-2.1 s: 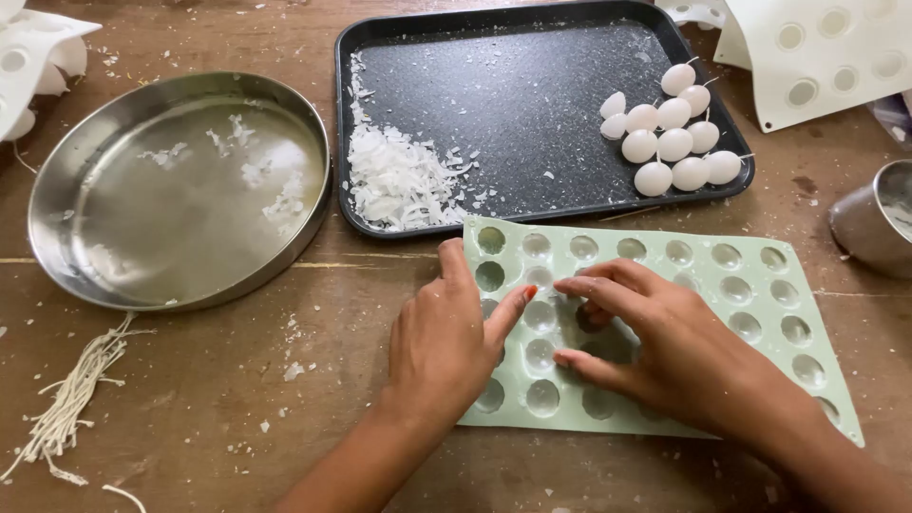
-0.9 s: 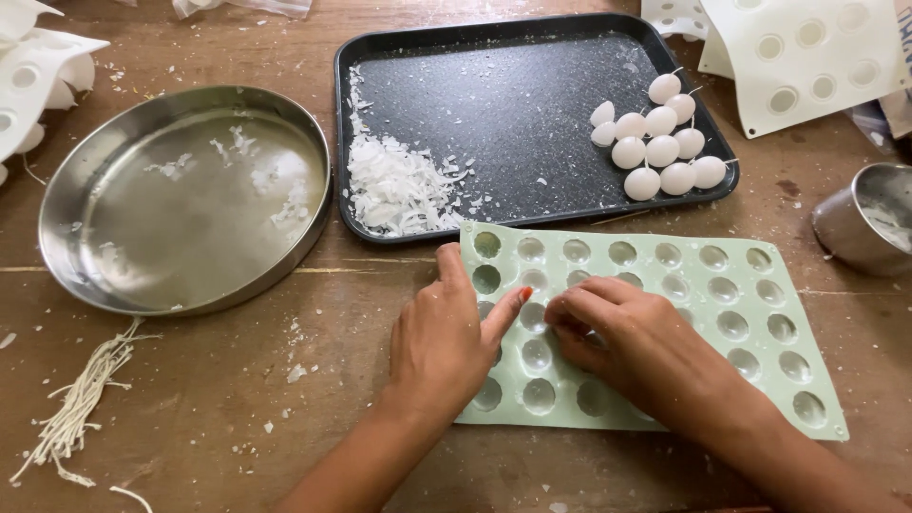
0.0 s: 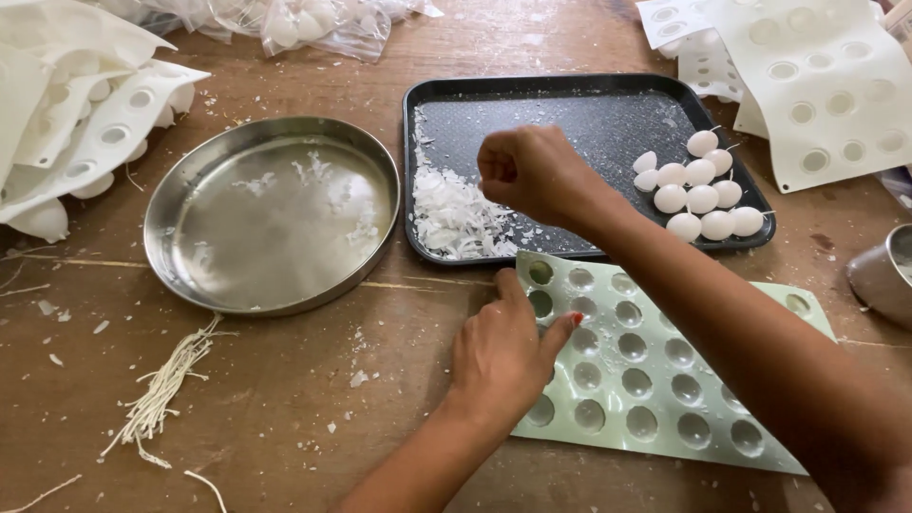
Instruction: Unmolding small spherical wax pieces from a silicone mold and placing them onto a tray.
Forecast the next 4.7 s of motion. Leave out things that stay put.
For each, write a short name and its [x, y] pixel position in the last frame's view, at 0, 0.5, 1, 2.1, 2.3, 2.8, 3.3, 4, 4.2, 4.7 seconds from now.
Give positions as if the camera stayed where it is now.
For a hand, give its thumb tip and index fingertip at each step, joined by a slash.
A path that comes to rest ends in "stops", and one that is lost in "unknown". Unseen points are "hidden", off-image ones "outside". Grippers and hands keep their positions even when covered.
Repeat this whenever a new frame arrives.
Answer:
green silicone mold: [670, 356] [670, 351] [715, 349] [707, 346] [707, 344] [693, 350] [695, 351] [679, 355] [698, 347] [700, 341]
small white wax piece: hidden hidden [584, 329] [615, 327] [622, 316] [678, 256] [688, 225] [669, 228] stops
small white wax piece: hidden [552, 368] [552, 368] hidden hidden hidden hidden hidden hidden [553, 340]
left hand: [573, 318]/[509, 295] [553, 284]/[558, 302] [584, 297]/[584, 291] [580, 292]/[589, 320] [587, 288]/[589, 318] [592, 295]/[576, 315] [559, 323]/[538, 301] [531, 323]/[511, 303] [563, 321]/[541, 296] [550, 330]/[534, 307]
right hand: [489, 187]/[495, 180] [604, 305]/[584, 247] [610, 350]/[610, 301] [598, 362]/[579, 307] [608, 366]/[601, 273] [675, 281]/[665, 251] [686, 238]/[682, 203] [658, 267]/[644, 243] [598, 347]/[583, 322] [570, 367]/[564, 314]

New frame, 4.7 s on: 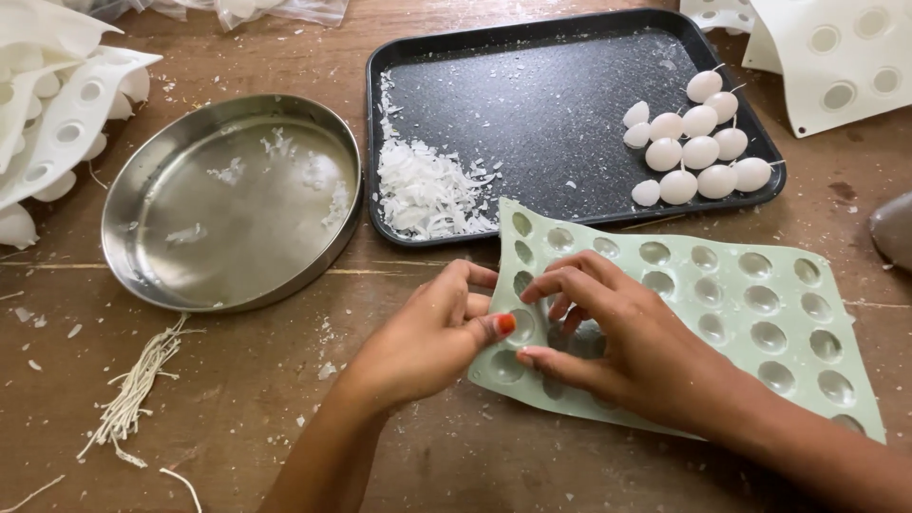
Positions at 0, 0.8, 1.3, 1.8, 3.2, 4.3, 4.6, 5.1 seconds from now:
green silicone mold: [677, 325] [690, 342] [702, 338] [698, 333] [683, 332] [689, 332] stops
small white wax piece: [517, 326] hidden hidden [545, 362] [613, 330] hidden hidden hidden
small white wax piece: [507, 366] [507, 366] [507, 366] [507, 366] [507, 366] [507, 366] [525, 369] [548, 372]
left hand: [511, 317]/[501, 289] [540, 379]/[510, 382] [557, 345]/[543, 366] [535, 339]/[546, 339] [559, 343]/[552, 357] [544, 341]/[503, 352] [547, 394]/[507, 403] [534, 355]/[542, 353]
right hand: [528, 360]/[523, 299] [564, 410]/[545, 348] [552, 397]/[553, 334] [547, 397]/[548, 335] [599, 368]/[589, 333] [557, 410]/[552, 352] [564, 416]/[558, 360] [549, 411]/[554, 356]

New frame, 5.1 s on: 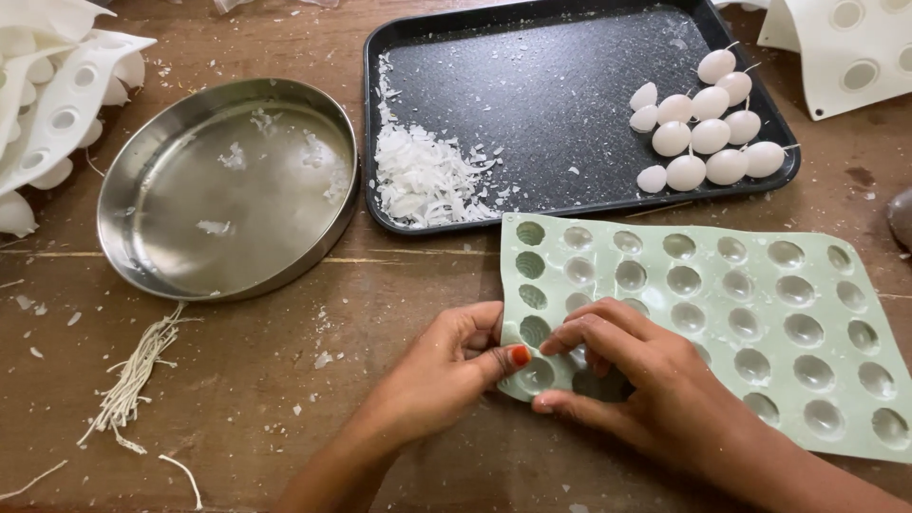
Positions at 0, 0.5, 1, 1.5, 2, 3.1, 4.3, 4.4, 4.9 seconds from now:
green silicone mold: [693, 328] [694, 328] [699, 325] [695, 325] [683, 321] [671, 332] stops
small white wax piece: hidden hidden hidden [603, 353] [616, 335] hidden [653, 84] stops
small white wax piece: [536, 375] [539, 373] [543, 376] [574, 497] [574, 497] [609, 405] [691, 56] [691, 62] [677, 70]
left hand: [529, 351]/[538, 349] [531, 341]/[534, 349] [532, 343]/[528, 355] [535, 344]/[518, 354] [527, 358]/[501, 351] [522, 321]/[476, 302] [505, 333]/[485, 311] stops
right hand: [543, 409]/[550, 353] [547, 405]/[560, 352] [552, 399]/[558, 343] [554, 406]/[552, 336] [572, 369]/[566, 333] [622, 436]/[595, 395] [687, 78]/[687, 42] [692, 83]/[676, 62] [705, 50]/[674, 60]

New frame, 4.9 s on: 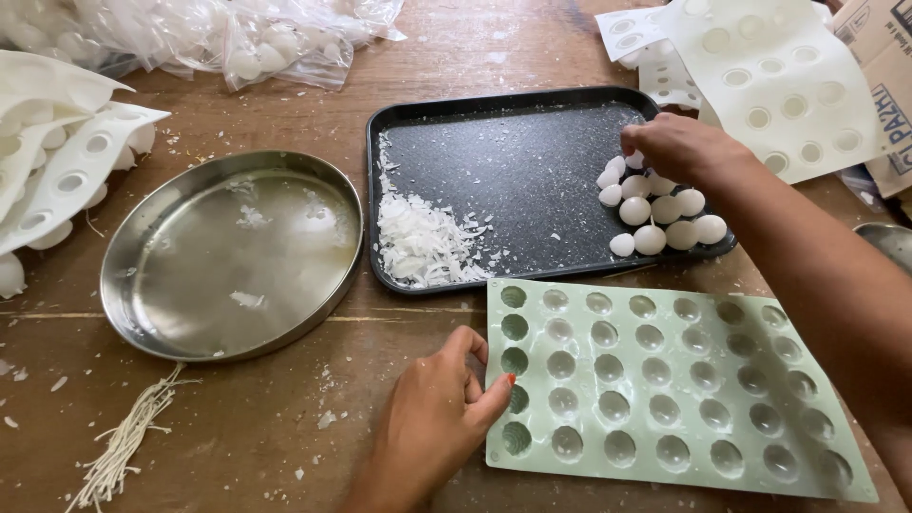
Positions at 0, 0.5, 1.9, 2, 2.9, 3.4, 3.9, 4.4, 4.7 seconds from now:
green silicone mold: [661, 382] [654, 390] [654, 384] [656, 384] [662, 411] [668, 409] [663, 411] [663, 415] [660, 420]
small white wax piece: [556, 299] [556, 299] [556, 299] [556, 299] [555, 328] [555, 344] [558, 355] [572, 330] [624, 261]
left hand: [509, 384]/[483, 367] [495, 333]/[469, 341] [533, 333]/[510, 288] [534, 331]/[515, 284] [555, 331]/[548, 330] [531, 321]/[536, 327] [528, 322]/[533, 335] [527, 316]/[527, 324] [547, 329]/[531, 334]
right hand: [654, 144]/[629, 151] [619, 190]/[616, 176] [586, 317]/[575, 280] [579, 317]/[573, 286] [556, 370]/[541, 317] [558, 365]/[544, 323] [567, 365]/[551, 335] [566, 352]/[555, 315] [629, 287]/[623, 253]

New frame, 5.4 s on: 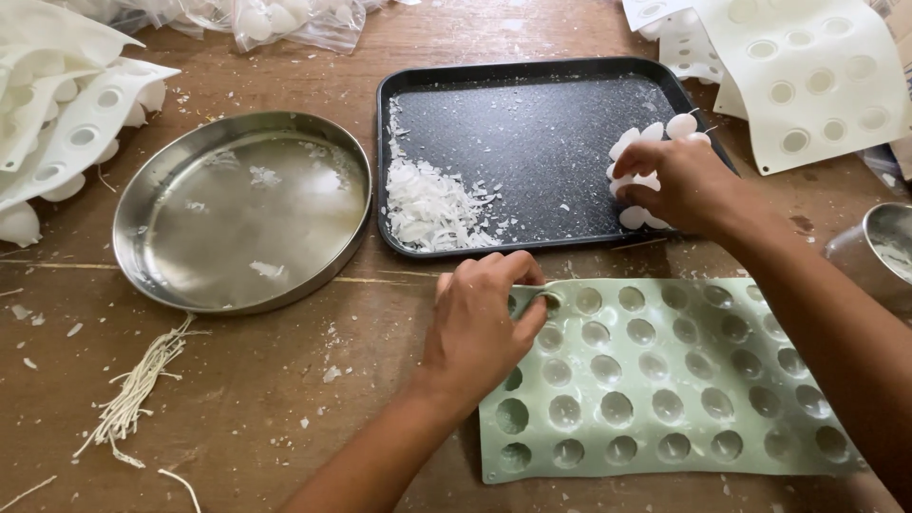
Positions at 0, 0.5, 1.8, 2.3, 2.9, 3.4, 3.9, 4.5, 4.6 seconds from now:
green silicone mold: [661, 373] [651, 368] [654, 358] [655, 359] [653, 362] [653, 362] [654, 360] [650, 360] [646, 358]
small white wax piece: [550, 338] hidden hidden [566, 319] [563, 323] [562, 328] [556, 314] [575, 305] [588, 276]
left hand: [542, 302]/[531, 288] [540, 299]/[535, 285] [561, 302]/[540, 269] [550, 295]/[543, 276] [544, 293]/[549, 304] [529, 313]/[513, 299] [520, 321]/[527, 300] [528, 300]/[533, 299] [526, 286]/[521, 295]
right hand: [619, 194]/[620, 175] [554, 315]/[540, 276] [554, 348]/[547, 301] [566, 350]/[557, 308] [568, 353]/[564, 317] [576, 355]/[559, 323] [576, 335]/[572, 249] [571, 330]/[557, 304] [592, 302]/[567, 269]

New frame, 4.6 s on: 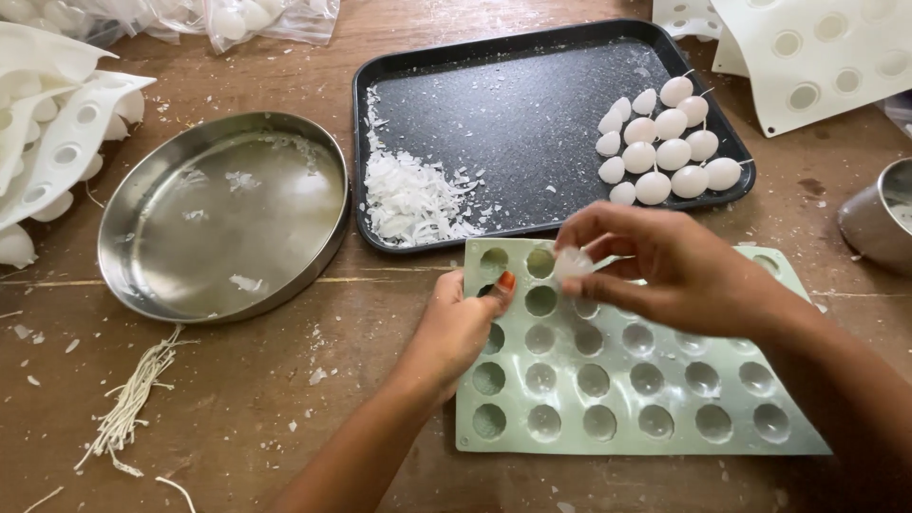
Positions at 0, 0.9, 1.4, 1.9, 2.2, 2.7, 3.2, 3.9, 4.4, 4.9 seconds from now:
small white wax piece: [573, 266] [601, 189] stops
small white wax piece: [539, 339] [539, 339] [543, 335] [547, 330] [550, 328] [548, 333] [550, 318] [627, 151] [584, 161] [592, 164]
left hand: [514, 278]/[512, 287] [534, 319]/[527, 280] [543, 320]/[547, 298] [550, 320]/[542, 285] [540, 311]/[530, 285] [530, 299]/[527, 281] [527, 297]/[512, 258] [536, 322]/[516, 270] [545, 333]/[507, 264] [528, 372]/[495, 275]
right hand: [578, 294]/[551, 259] [584, 213]/[558, 175] [549, 367]/[568, 314] [554, 361]/[552, 301] [547, 358]/[548, 302] [551, 359]/[541, 300] [557, 346]/[549, 304] [621, 173]/[614, 133] [573, 178]/[567, 143] [555, 395]/[551, 350]

